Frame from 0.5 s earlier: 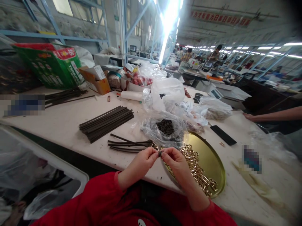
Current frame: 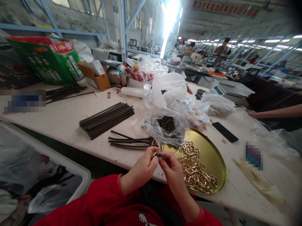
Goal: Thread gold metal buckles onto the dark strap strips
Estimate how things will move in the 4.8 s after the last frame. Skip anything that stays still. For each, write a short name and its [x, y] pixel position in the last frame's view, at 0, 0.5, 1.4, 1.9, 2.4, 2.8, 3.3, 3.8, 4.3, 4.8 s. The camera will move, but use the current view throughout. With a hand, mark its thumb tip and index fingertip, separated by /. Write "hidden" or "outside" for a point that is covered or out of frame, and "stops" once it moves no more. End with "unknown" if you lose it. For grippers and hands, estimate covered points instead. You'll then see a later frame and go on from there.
dark strap with gold buckle: [156, 154] [156, 156] [158, 170] [156, 176] [157, 175] [158, 182] [153, 172] [150, 167] [149, 175] [141, 156]
small dark keeper loop: [158, 155] [156, 158] [156, 170] [155, 177] [157, 175] [157, 181] [153, 174] [150, 167] [148, 175] hidden
left hand: [156, 157]/[158, 150] [154, 161]/[159, 149] [153, 173]/[160, 157] [153, 174]/[155, 172] [155, 175]/[156, 174] [155, 183]/[157, 181] [154, 176]/[153, 176] [147, 168]/[149, 168] [145, 176]/[143, 182] [148, 156]/[145, 157]
right hand: [161, 158]/[159, 156] [156, 159]/[152, 153] [155, 172]/[155, 173] [158, 173]/[161, 176] [160, 171]/[162, 177] [159, 183]/[160, 183] [155, 175]/[151, 167] [155, 168]/[153, 168] [156, 175]/[154, 169] [154, 159]/[152, 154]

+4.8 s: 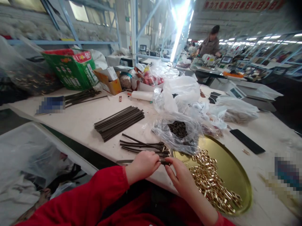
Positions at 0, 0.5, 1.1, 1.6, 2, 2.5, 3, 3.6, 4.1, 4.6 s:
dark strap with gold buckle: [153, 162] [143, 150] stops
dark strap strip: hidden [122, 120] [147, 150] [151, 200] [153, 192] [155, 189] [160, 175] [159, 169] [161, 149] [155, 156]
left hand: [160, 163]/[157, 163] [135, 124]/[135, 125] [146, 147]/[147, 147] [166, 193]/[166, 187] [167, 186]/[170, 179] [168, 182]/[171, 174] [164, 178]/[165, 177] [156, 175]/[163, 172] [163, 150]/[163, 155] [162, 150]/[168, 148]
right hand: [166, 166]/[164, 160] [162, 155]/[159, 146] [179, 156]/[173, 148] [175, 167]/[167, 162] [173, 163]/[167, 160] [171, 162]/[170, 169] [166, 175]/[165, 175] [170, 177]/[170, 166] [181, 135]/[180, 136] [181, 133]/[182, 133]

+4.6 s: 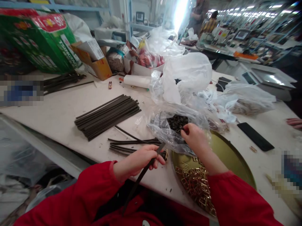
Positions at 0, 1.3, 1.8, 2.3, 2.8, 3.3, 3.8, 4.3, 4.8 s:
dark strap strip: [148, 166] [166, 197] [175, 171] [176, 172] [165, 193] [164, 184] [164, 180] [165, 182] [172, 178]
gold metal buckle: hidden hidden [197, 161] [191, 180] [178, 209] [175, 202] [172, 195] [172, 196] [179, 188]
small dark keeper loop: [182, 129] [178, 193] hidden hidden hidden hidden hidden hidden hidden
left hand: [158, 158]/[165, 154] [168, 204]/[174, 198] [173, 175]/[170, 180] [180, 180]/[176, 187] [174, 205]/[169, 210] [169, 196]/[166, 201] [172, 191]/[169, 196] [172, 192]/[168, 200] [171, 186]/[169, 194]
right hand: [183, 132]/[184, 132] [177, 196]/[175, 187] [199, 161]/[200, 163] [194, 181]/[190, 179] [185, 212]/[176, 206] [180, 204]/[175, 200] [175, 196]/[174, 193] [176, 196]/[173, 190] [182, 192]/[179, 183]

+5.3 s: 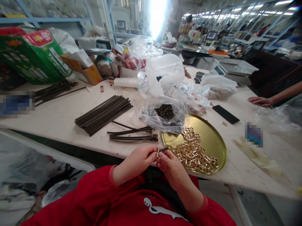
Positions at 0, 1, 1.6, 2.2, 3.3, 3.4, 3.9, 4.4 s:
dark strap strip: [160, 151] [160, 154] [159, 162] [158, 164] [156, 159] [155, 158] [154, 162] [156, 151]
gold metal buckle: [157, 155] [156, 156] [157, 161] [157, 162] [158, 159] [159, 157] [156, 162] hidden
left hand: [156, 154]/[158, 159] [157, 156]/[155, 160] [156, 162]/[154, 165] [155, 164]/[155, 166] [157, 163]/[159, 166] [157, 162]/[159, 165] [153, 162]/[158, 156] [159, 153]/[163, 154]
right hand: [161, 152]/[160, 148] [163, 157]/[161, 154] [161, 165]/[159, 162] [160, 166]/[160, 167] [160, 159]/[164, 158] [161, 160]/[161, 159] [161, 164]/[157, 160] [158, 148]/[159, 146]

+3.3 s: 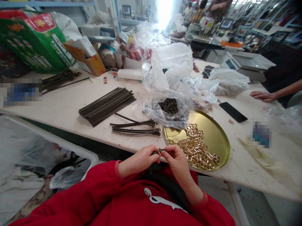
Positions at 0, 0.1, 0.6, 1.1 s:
dark strap strip: [157, 152] [157, 151] [156, 155] [158, 144]
left hand: [158, 156]/[160, 159] [158, 155]/[160, 159] [154, 155]/[160, 149] [161, 147]/[165, 148]
right hand: [162, 152]/[165, 151] [163, 153]/[163, 153] [162, 157]/[158, 153] [161, 142]/[161, 140]

